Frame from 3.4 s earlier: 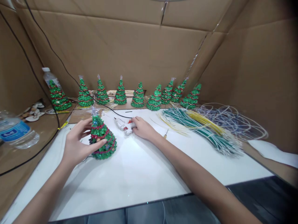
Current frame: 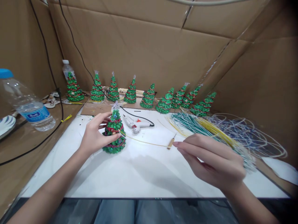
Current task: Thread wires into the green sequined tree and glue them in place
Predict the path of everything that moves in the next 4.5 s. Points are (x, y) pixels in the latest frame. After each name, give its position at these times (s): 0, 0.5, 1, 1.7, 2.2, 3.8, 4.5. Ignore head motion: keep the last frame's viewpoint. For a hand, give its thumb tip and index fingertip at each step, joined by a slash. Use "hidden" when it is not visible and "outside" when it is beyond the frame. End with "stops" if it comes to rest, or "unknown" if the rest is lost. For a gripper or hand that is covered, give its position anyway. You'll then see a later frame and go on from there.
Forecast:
green sequined tree with star: (115, 133) (115, 132) (115, 132) (108, 125) (102, 121) (99, 118) (93, 118)
single yellow wire: (145, 142) (150, 126) (137, 126) (105, 107) (86, 101) (99, 128) (104, 130)
left hand: (119, 133)/(114, 114) (119, 133)/(114, 115) (119, 133)/(114, 114) (112, 123)/(100, 105) (98, 111)/(91, 104) (85, 106)/(90, 108) (82, 103)/(88, 105)
right hand: (179, 145)/(175, 149) (175, 130)/(173, 133) (151, 125)/(144, 124) (104, 93)/(105, 100) (107, 97)/(106, 92) (106, 124)/(104, 126) (118, 139)/(116, 142)

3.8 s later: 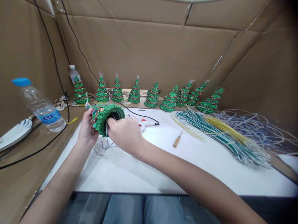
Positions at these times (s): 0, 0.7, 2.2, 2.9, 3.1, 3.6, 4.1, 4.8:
green sequined tree with star: (106, 118) (101, 119) (103, 121) (108, 123) (112, 123) (121, 131) (124, 137) (124, 136)
single yellow wire: (107, 128) (111, 129) (110, 131) (115, 138) hidden hidden hidden hidden
left hand: (93, 108)/(98, 109) (90, 105)/(96, 107) (90, 106)/(96, 110) (94, 106)/(99, 110) (108, 115)/(99, 105) (124, 131)/(118, 112) (127, 135)/(125, 117) (126, 135)/(126, 118)
right hand: (113, 124)/(111, 126) (125, 138)/(123, 141) (128, 160)/(123, 156) (135, 140)/(133, 143) (142, 124)/(140, 128) (135, 131)/(131, 126) (134, 131)/(130, 132) (133, 133)/(131, 136)

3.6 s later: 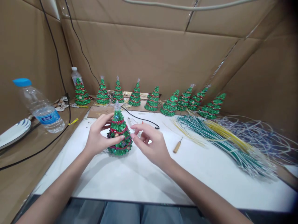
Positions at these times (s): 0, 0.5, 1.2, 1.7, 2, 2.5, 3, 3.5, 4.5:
green sequined tree with star: (119, 135) (122, 141) (123, 140) (122, 140) (122, 140) (122, 140) (122, 139) (122, 139) (125, 140)
left hand: (123, 135)/(117, 115) (125, 139)/(124, 120) (124, 139)/(124, 121) stops
right hand: (133, 135)/(130, 130) (132, 135)/(129, 136) (131, 137)/(129, 140) (129, 137)/(128, 142) (128, 135)/(131, 125) (126, 137)/(125, 126) (127, 136)/(126, 126) (126, 136)/(125, 127) (146, 130)/(147, 127)

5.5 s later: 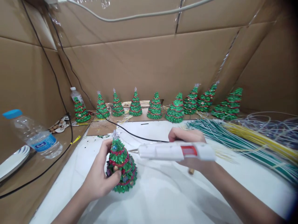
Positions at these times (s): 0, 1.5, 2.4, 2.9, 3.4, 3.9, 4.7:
white hot glue gun: (179, 152) (167, 180) (170, 178) (170, 178) (171, 177) (171, 171) (169, 168)
right hand: (166, 144)/(176, 148) (168, 149)/(169, 161) (168, 147)/(174, 160) (167, 147)/(175, 159) (165, 145)/(173, 159) (163, 145)/(170, 155) (163, 149)/(167, 154)

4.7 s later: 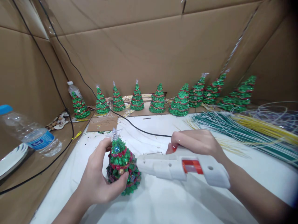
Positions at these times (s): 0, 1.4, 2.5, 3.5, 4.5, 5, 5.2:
white hot glue gun: (181, 167) (185, 171) hidden (153, 141) (151, 143) stops
left hand: (122, 168)/(121, 143) (121, 166)/(121, 143) (121, 166)/(120, 143) (123, 163)/(117, 140) (125, 154)/(118, 142) (125, 156)/(118, 142) (124, 156)/(118, 142)
right hand: (171, 145)/(176, 151) (175, 139)/(183, 151) unknown

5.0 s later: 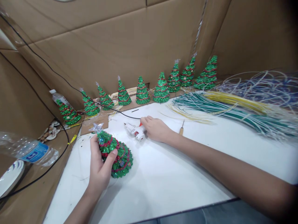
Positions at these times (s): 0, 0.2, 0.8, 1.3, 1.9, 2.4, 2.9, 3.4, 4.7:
short thin white wire piece: (165, 115) (165, 115) (165, 115) (165, 115) (166, 112) (167, 109) (122, 149) stops
left hand: (113, 146)/(106, 136) (113, 146)/(106, 136) (116, 149)/(106, 135) (118, 151)/(105, 136) stops
right hand: (148, 129)/(142, 125) (148, 129)/(142, 125) (148, 130)/(142, 125) (148, 129)/(142, 125) (166, 120)/(167, 118) (168, 117)/(164, 106) (137, 151)/(129, 151) (132, 153)/(127, 151) (130, 152)/(127, 151)

